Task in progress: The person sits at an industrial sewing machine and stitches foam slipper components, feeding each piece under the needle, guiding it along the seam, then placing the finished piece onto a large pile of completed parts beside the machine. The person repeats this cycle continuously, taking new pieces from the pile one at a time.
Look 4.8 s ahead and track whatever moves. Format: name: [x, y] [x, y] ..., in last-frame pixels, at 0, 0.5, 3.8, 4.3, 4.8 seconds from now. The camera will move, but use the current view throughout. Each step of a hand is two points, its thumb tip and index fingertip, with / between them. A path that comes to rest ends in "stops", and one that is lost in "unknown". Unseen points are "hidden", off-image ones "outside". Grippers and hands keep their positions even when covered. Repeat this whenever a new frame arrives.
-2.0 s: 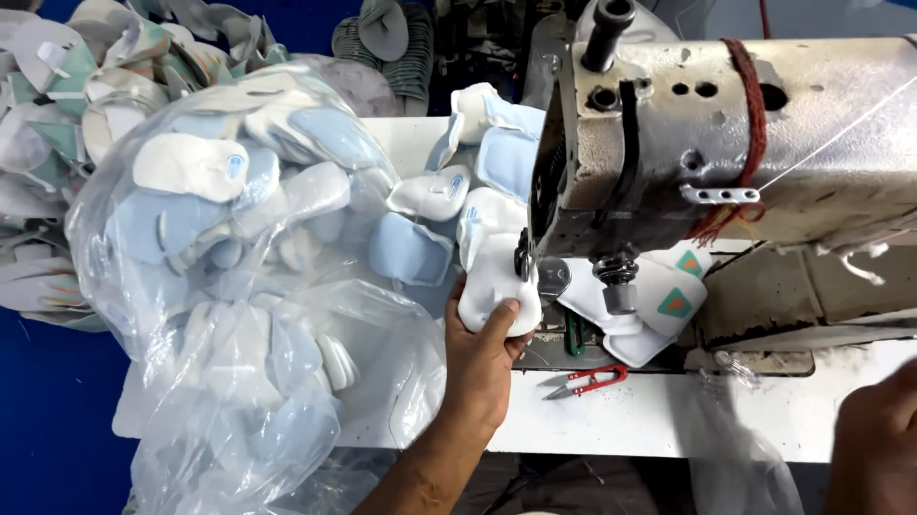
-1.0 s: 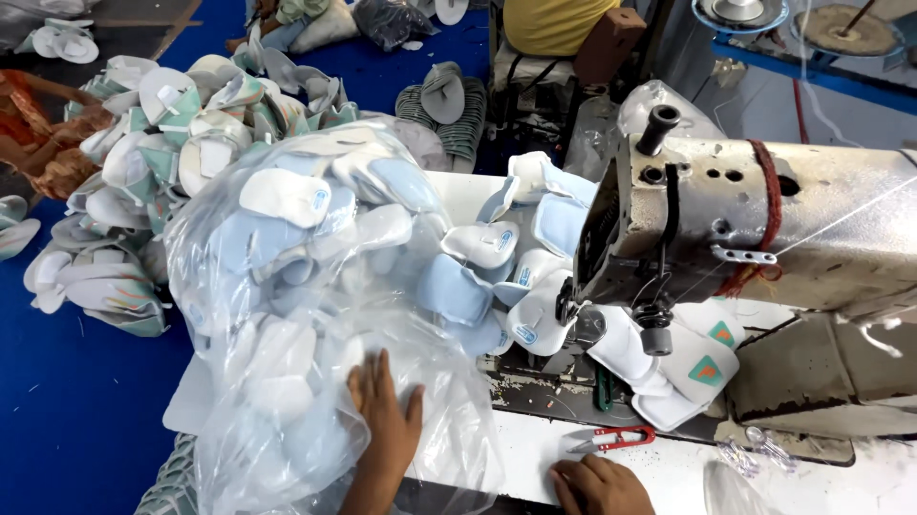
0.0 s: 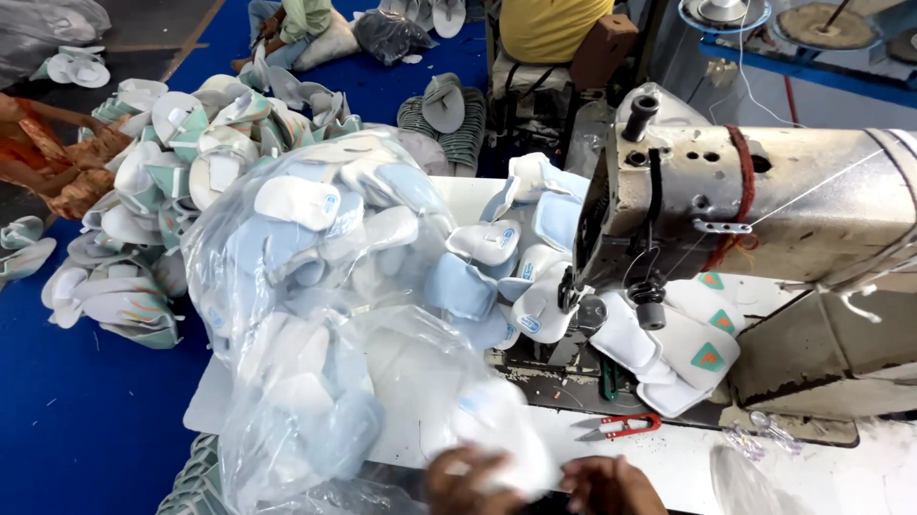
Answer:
white foam slipper piece with blue logo: [497, 433] [564, 474] [522, 324] [535, 314] [536, 315]
left hand: [507, 485]/[507, 481] [579, 495]/[578, 460] [519, 336]/[511, 316] [548, 339]/[540, 322] [552, 335]/[540, 316]
right hand: [607, 453]/[573, 465] [600, 481]/[575, 472] unknown

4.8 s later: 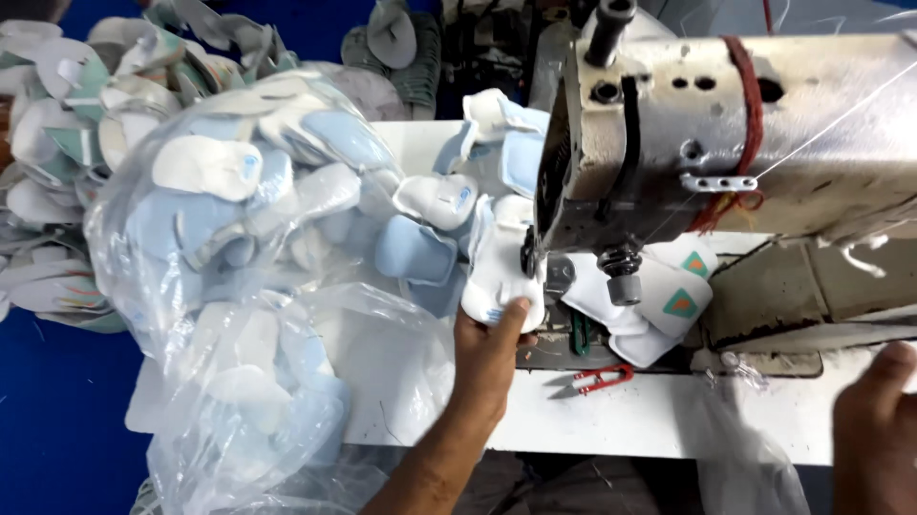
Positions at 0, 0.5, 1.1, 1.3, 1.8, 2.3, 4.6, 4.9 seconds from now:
white foam slipper piece with blue logo: [502, 283] [516, 269] [497, 269] stops
white foam slipper piece with blue logo: hidden hidden hidden [375, 409] [597, 410] [531, 437] [523, 402] [511, 403]
left hand: [522, 301]/[508, 279] [498, 292]/[496, 270] [345, 390]/[314, 355] [386, 405]/[389, 371] [549, 440]/[520, 443] [530, 446]/[482, 384] [533, 435]/[537, 400] [532, 438]/[530, 403]

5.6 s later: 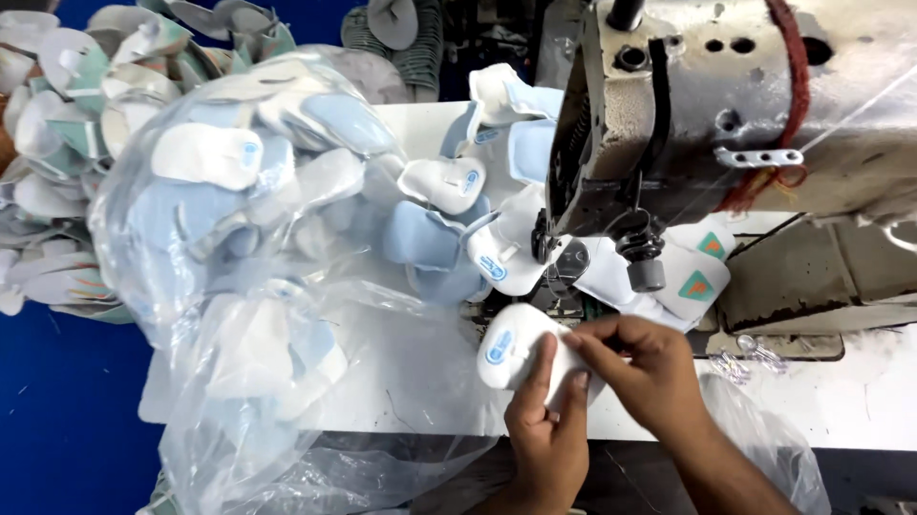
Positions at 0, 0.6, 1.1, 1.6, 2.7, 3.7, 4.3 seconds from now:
white foam slipper piece with blue logo: [530, 355] [508, 275] [507, 241] [484, 260] [504, 292] [505, 221] [538, 242]
left hand: [584, 382]/[557, 340] [542, 297]/[520, 242] [531, 281]/[534, 220] [541, 286]/[512, 242] [512, 312]/[498, 280] [498, 226]/[482, 204] [362, 403]/[338, 370]
right hand: [583, 342]/[577, 334] [689, 299]/[701, 284] unknown

